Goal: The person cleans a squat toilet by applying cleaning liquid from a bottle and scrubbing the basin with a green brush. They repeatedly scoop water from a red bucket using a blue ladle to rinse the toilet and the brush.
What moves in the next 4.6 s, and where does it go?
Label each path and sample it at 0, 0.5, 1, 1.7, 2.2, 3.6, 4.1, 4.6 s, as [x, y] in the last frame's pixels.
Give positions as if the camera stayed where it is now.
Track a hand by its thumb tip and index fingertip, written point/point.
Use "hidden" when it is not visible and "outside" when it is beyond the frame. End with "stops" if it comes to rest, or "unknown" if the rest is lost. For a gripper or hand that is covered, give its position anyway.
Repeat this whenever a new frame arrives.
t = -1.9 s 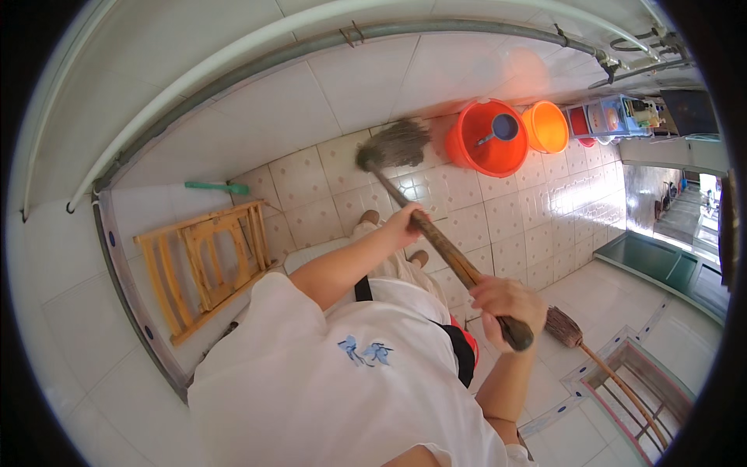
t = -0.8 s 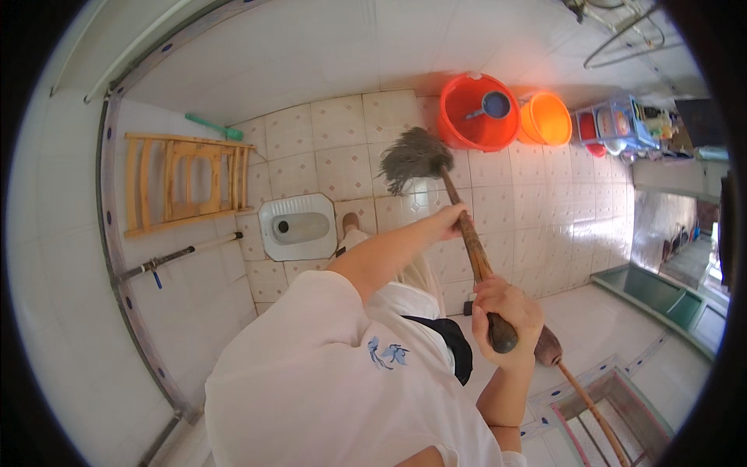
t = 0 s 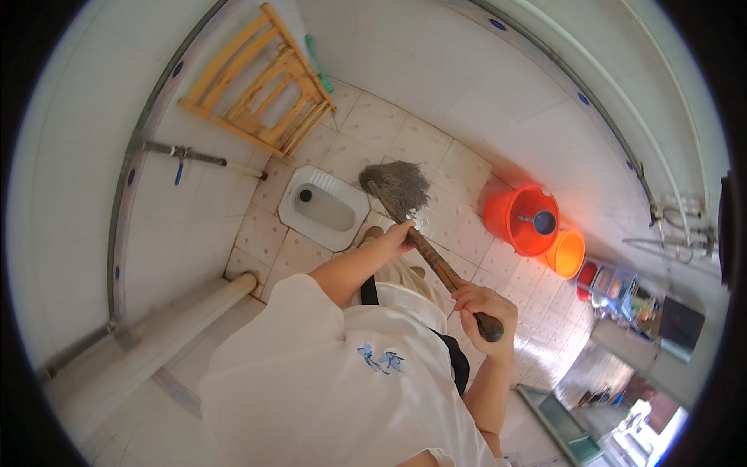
gray string mop with wooden handle: [409, 229] [374, 239] [405, 254] [318, 244] [280, 197] [342, 240] [362, 217] [356, 211]
wooden folding commode chair: [264, 89] [264, 89] [264, 89] [264, 89] [264, 88] [378, 107] [414, 85] [412, 84]
left hand: [414, 223]/[414, 227] [388, 230]/[390, 234] [388, 236]/[392, 239] [322, 218]/[318, 217] [282, 156]/[280, 167] [319, 204]/[316, 212] [343, 186]/[341, 194] [356, 182]/[352, 190]
right hand: [466, 310]/[468, 310] [486, 261]/[489, 263] [516, 215]/[516, 210] [277, 180]/[283, 181] [237, 58]/[233, 52] [395, 75]/[403, 75] [445, 55]/[452, 55] [453, 56]/[450, 46]

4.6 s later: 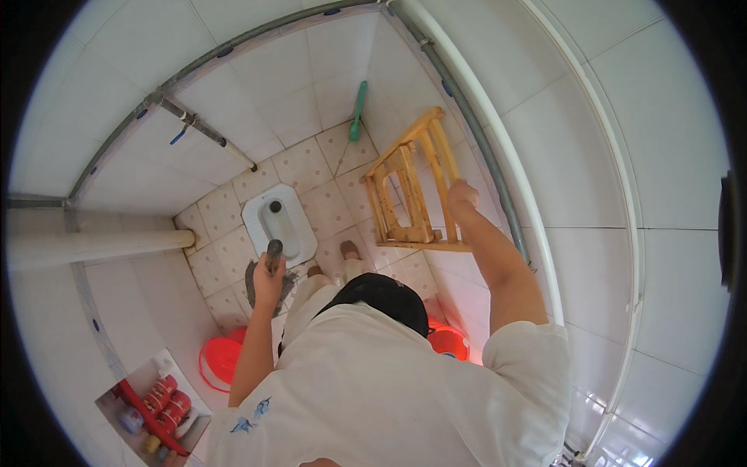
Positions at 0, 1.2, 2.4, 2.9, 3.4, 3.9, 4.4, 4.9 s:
gray string mop with wooden handle: [268, 280] [213, 358] [275, 408] [329, 355] [323, 439] outside outside outside
left hand: [283, 259]/[277, 263] [270, 294]/[261, 293] [329, 328]/[321, 330] [396, 294]/[391, 292] [373, 380]/[366, 378] [345, 427]/[336, 426] [339, 446]/[336, 448] outside
right hand: [455, 199]/[461, 187] [230, 280]/[235, 284] [333, 362]/[342, 361] [417, 393]/[425, 387] outside outside outside outside

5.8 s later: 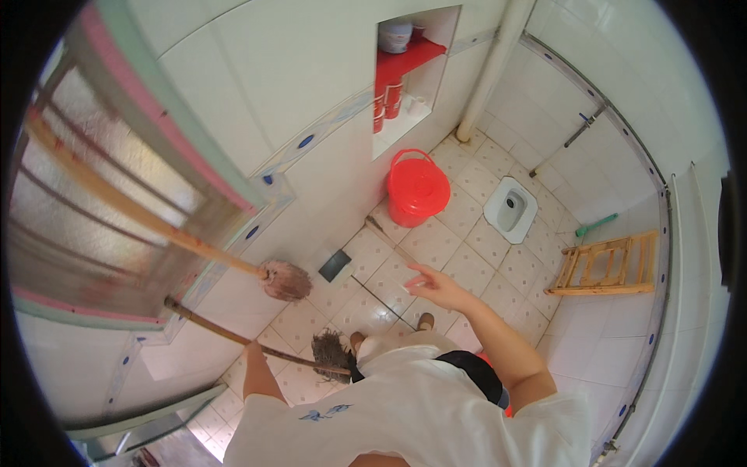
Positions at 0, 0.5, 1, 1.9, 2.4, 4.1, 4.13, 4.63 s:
white cleaner bottle with orange cap: hidden hidden hidden [367, 106] [463, 131] [608, 172] [610, 175] [612, 186]
left hand: [255, 337]/[255, 346] [393, 229]/[393, 233] [401, 93]/[387, 88] [348, 126]/[335, 132] [452, 153]/[443, 145] [601, 180]/[598, 172] [603, 182]/[600, 175] [604, 198]/[600, 190]
right hand: [414, 291]/[410, 267] [507, 242]/[500, 234] [528, 181]/[521, 177] [521, 206]/[516, 207] [532, 179]/[527, 177] [618, 181]/[617, 175] [618, 181]/[618, 176] [618, 182]/[615, 182]

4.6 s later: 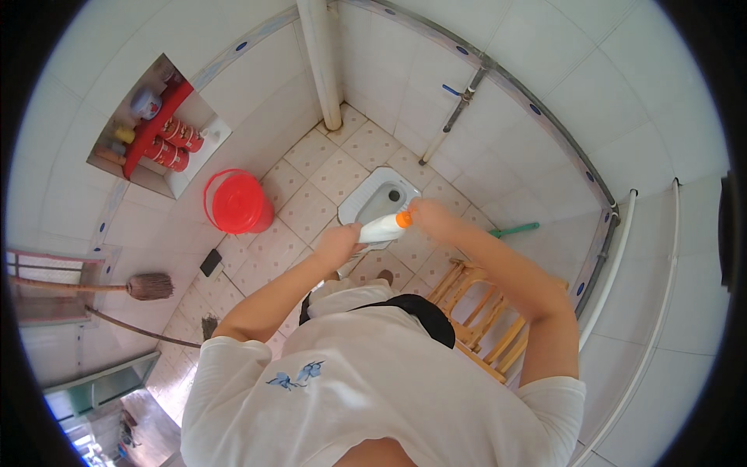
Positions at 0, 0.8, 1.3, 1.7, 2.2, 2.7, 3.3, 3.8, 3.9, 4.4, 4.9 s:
white cleaner bottle with orange cap: [376, 231] [351, 220] [379, 211] [387, 219] [387, 216] [391, 232] [386, 240] [392, 238] [393, 239] [389, 244] [394, 246]
left hand: [366, 247]/[361, 233] [346, 235]/[342, 222] [373, 228]/[366, 219] [380, 233]/[375, 226] [385, 223]/[384, 219] [391, 236]/[391, 234] [389, 245]/[391, 246] [392, 239]/[393, 240] [393, 240]/[394, 242] [389, 244]/[391, 246] [393, 246]/[393, 247]
right hand: [415, 218]/[412, 215] [367, 330]/[365, 328] [432, 348]/[431, 345] [423, 340]/[419, 339] [396, 221]/[398, 216] [397, 229]/[401, 227] [391, 235]/[396, 233] [398, 233]/[403, 235] [400, 234]/[405, 236] [395, 237]/[400, 238] [400, 241]/[405, 243]

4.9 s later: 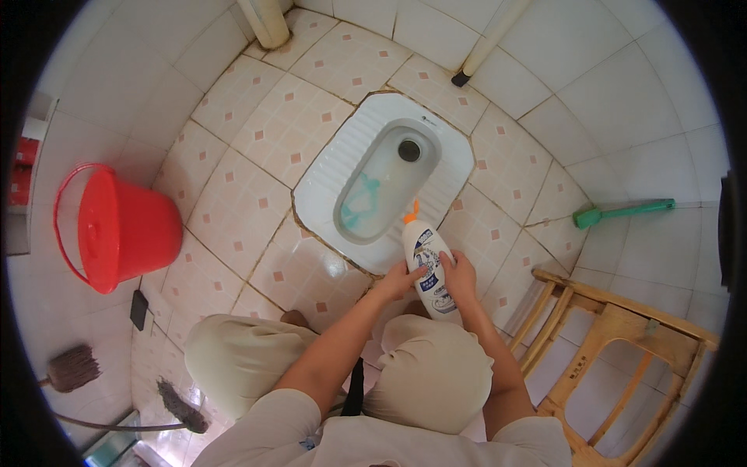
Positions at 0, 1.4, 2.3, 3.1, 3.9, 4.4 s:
white cleaner bottle with orange cap: [430, 266] [352, 205] [177, 289] stops
left hand: [427, 266]/[426, 263] [353, 226]/[336, 205] [206, 281]/[196, 282] outside outside outside
right hand: [442, 253]/[449, 252] [375, 192]/[379, 151] [175, 280]/[161, 282] [169, 289]/[153, 292] outside outside

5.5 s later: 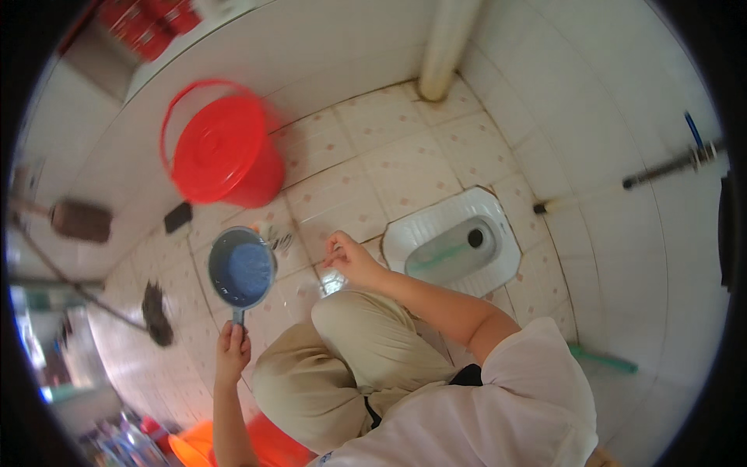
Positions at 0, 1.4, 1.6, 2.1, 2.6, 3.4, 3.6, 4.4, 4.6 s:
blue plastic ladle: [242, 271] [472, 222] [455, 222] [424, 241] [400, 245] [385, 216] stops
green toilet brush: hidden [580, 389] [579, 375] [458, 293] [443, 290] [441, 296] [462, 282] [480, 275] [479, 283]
left hand: [238, 326]/[244, 336] [414, 234]/[407, 243] [399, 237]/[392, 245] [379, 254]/[373, 261] [364, 256]/[358, 260] [353, 241]/[350, 250] [355, 243]/[354, 250] [346, 249]/[348, 251] [348, 250]/[350, 251]
right hand: [337, 265]/[331, 251] [573, 376]/[576, 375] [573, 369]/[574, 364] [456, 282]/[451, 291] [437, 281]/[437, 290] [441, 286]/[442, 276] [453, 281]/[452, 270] [466, 268]/[467, 260] [467, 277]/[468, 272]

